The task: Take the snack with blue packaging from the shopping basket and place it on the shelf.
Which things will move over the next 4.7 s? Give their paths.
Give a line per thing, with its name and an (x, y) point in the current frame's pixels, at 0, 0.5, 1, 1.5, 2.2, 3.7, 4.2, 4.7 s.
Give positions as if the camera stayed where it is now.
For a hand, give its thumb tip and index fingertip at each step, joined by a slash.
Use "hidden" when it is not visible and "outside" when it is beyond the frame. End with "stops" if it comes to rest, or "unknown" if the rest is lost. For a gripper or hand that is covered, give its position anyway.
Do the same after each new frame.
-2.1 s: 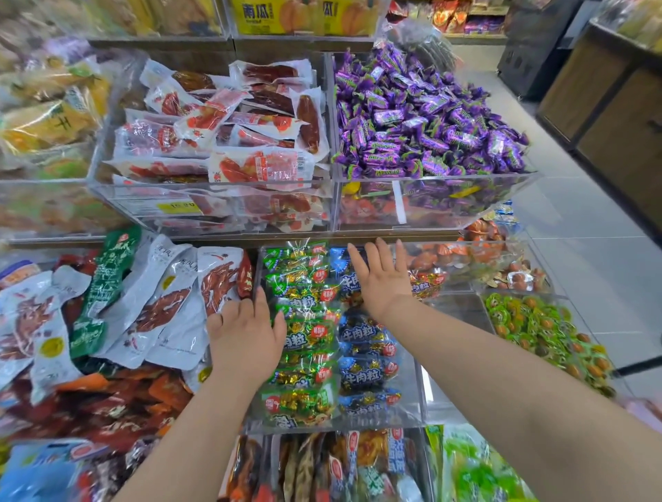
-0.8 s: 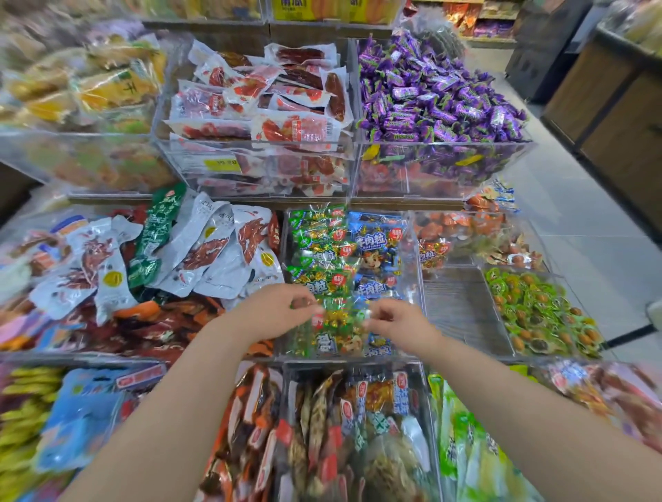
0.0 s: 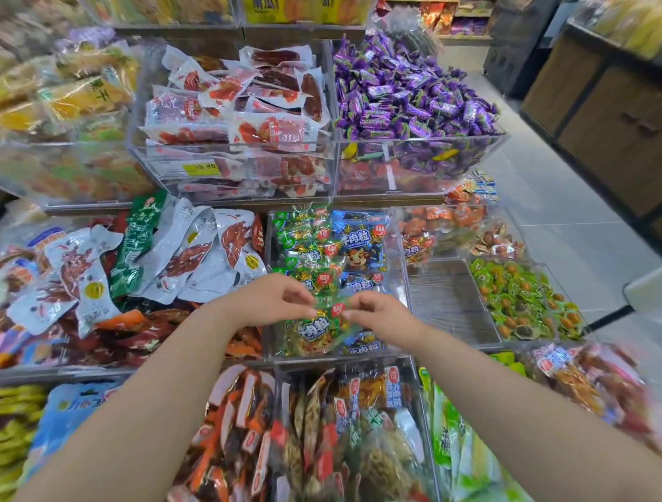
green beef snack packet: (313, 329) (315, 323) (314, 333) (304, 338) (302, 342) hidden hidden hidden
left hand: (319, 313)/(320, 306) (328, 311)/(326, 290) (300, 296)/(295, 293) (276, 278)/(272, 286) (309, 329)/(305, 268) unknown
right hand: (340, 314)/(348, 318) (330, 322)/(347, 277) (325, 338)/(351, 300) (305, 344)/(333, 296) (317, 327)/(332, 291) outside outside outside

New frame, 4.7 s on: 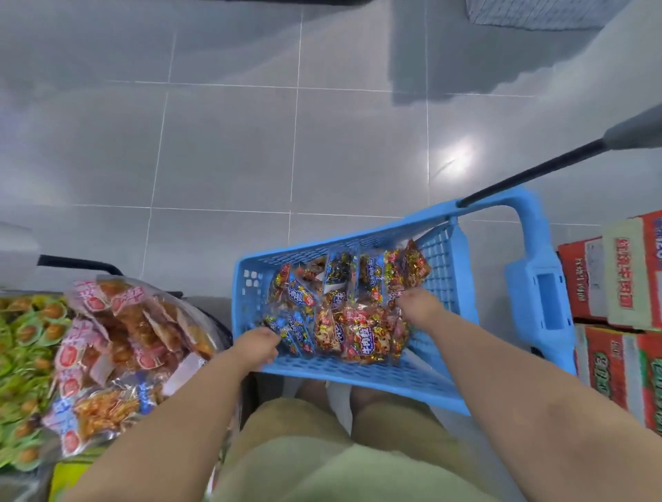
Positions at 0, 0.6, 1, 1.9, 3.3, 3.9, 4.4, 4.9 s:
blue beef snack packet: (372, 277) (381, 273) (350, 318) (359, 290) (341, 285) (165, 488) outside outside
blue beef snack packet: (292, 331) (293, 332) (294, 332) (295, 331) (253, 332) outside outside outside
left hand: (274, 338)/(275, 346) (298, 311)/(300, 317) (352, 325)/(348, 292) (298, 320)/(293, 314) (242, 327)/(223, 329) outside outside outside
right hand: (402, 302)/(403, 307) (385, 277)/(396, 281) (359, 314)/(362, 302) (372, 293)/(373, 275) (341, 289)/(352, 273) outside/(155, 484) outside outside

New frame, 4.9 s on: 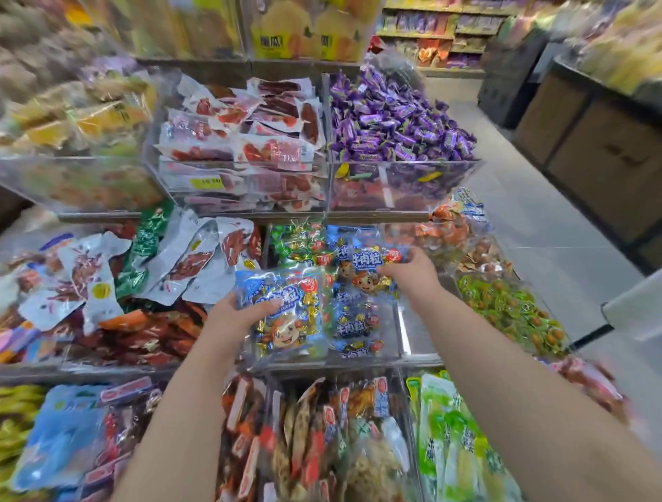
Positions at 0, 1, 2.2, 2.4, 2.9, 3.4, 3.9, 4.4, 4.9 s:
blue beef snack packet: (367, 267) (348, 256) (353, 241) stops
blue beef snack packet: (281, 314) (282, 306) (298, 295) (313, 296) (374, 240) (348, 277) (351, 274) (348, 281) (349, 271)
blue beef snack packet: hidden hidden hidden hidden (258, 281) (268, 286) (269, 290) (279, 290) (358, 263)
left hand: (284, 304)/(270, 290) (280, 289)/(275, 283) (304, 278)/(285, 273) (324, 279)/(312, 272) (256, 254)/(240, 261) (264, 259)/(249, 269) (265, 265)/(263, 272) (270, 266)/(265, 268) (332, 309)/(315, 271)
right hand: (375, 265)/(400, 248) (350, 274)/(347, 233) (329, 266)/(329, 252) (330, 293)/(343, 269) (381, 246)/(394, 228) (362, 272)/(350, 254) (346, 294)/(341, 280) (350, 274)/(341, 267) (371, 269)/(390, 256)

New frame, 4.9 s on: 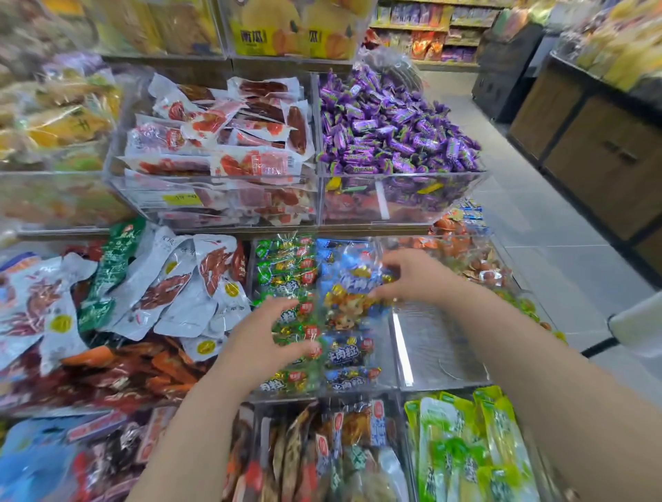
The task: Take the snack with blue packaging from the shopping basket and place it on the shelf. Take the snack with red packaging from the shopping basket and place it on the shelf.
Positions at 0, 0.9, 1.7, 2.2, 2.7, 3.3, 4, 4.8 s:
blue beef snack packet: (342, 290) (344, 272) (344, 272) (344, 272) (344, 272) hidden hidden hidden
blue beef snack packet: (352, 285) (344, 304) (346, 295) (342, 297) (344, 304) (344, 304) hidden hidden
left hand: (322, 344)/(304, 296) (297, 380)/(290, 307) (297, 382)/(294, 308) (298, 380)/(294, 310) (339, 367)/(332, 316) outside outside outside
right hand: (366, 294)/(387, 281) (358, 294)/(347, 281) (343, 344)/(335, 290) (321, 319)/(322, 275) (366, 340)/(358, 320) outside outside outside

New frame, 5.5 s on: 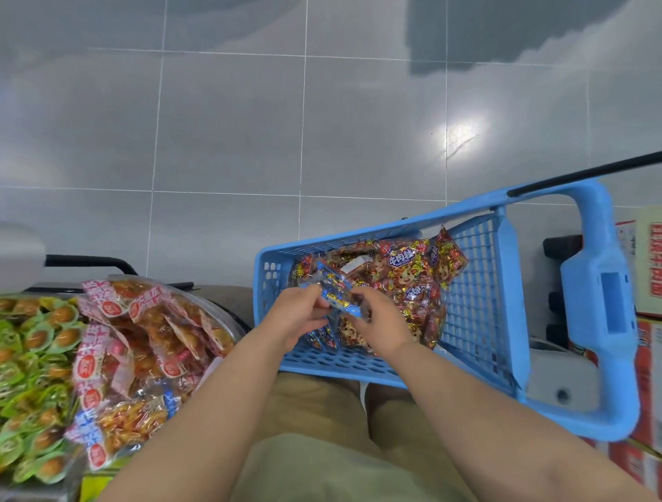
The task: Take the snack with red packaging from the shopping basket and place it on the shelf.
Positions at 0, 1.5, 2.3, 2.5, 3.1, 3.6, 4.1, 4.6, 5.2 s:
blue beef snack packet: (321, 336) (321, 336) (332, 324) (354, 316) (330, 422) outside hidden hidden outside
blue beef snack packet: (337, 291) (382, 295) (419, 308) (417, 307) (412, 299) outside outside outside outside
left hand: (319, 297)/(325, 305) (371, 264)/(363, 266) (322, 317)/(322, 313) (337, 309)/(330, 306) (268, 366)/(297, 351) outside outside outside outside
right hand: (349, 315)/(348, 289) (431, 258)/(386, 265) (426, 300)/(448, 310) (426, 301)/(448, 301) (425, 313)/(419, 289) outside outside outside outside

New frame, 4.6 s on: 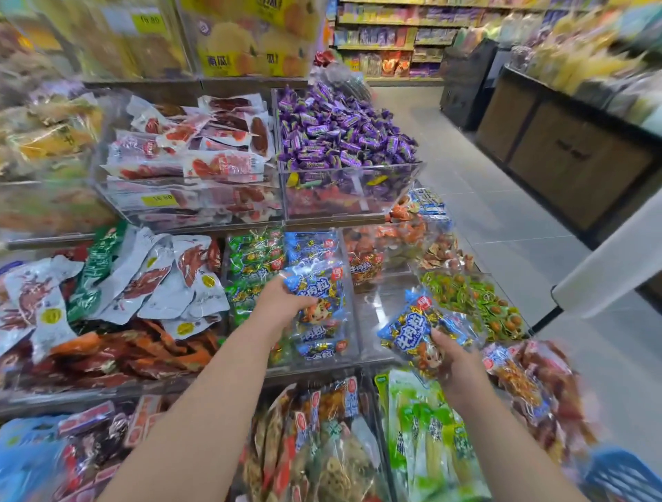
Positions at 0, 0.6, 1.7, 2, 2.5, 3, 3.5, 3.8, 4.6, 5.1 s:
blue beef snack packet: (313, 293) (330, 285) (331, 276) (324, 265) (324, 265) (324, 265) hidden hidden hidden hidden
blue beef snack packet: (419, 333) (420, 331) (414, 327) (401, 321) (347, 317) (320, 314) (329, 310) (322, 311) (328, 305) hidden
blue beef snack packet: hidden hidden hidden hidden (394, 309) (411, 326) (397, 324) (377, 316) (327, 328) (320, 323)
left hand: (319, 300)/(297, 278) (331, 330)/(332, 268) (332, 318)/(326, 255) (344, 293)/(336, 257) (345, 305)/(335, 294) (326, 300)/(335, 286) (327, 327)/(330, 287) (322, 329)/(328, 275) (320, 336)/(316, 285) (319, 326)/(312, 270)
right hand: (425, 336)/(449, 335) (427, 332)/(453, 330) (420, 328)/(444, 321) (410, 321)/(422, 317) (391, 314)/(402, 301) (416, 325)/(422, 323) (400, 329)/(404, 322) (383, 320)/(390, 314) (336, 337)/(346, 302) (337, 307)/(338, 297)

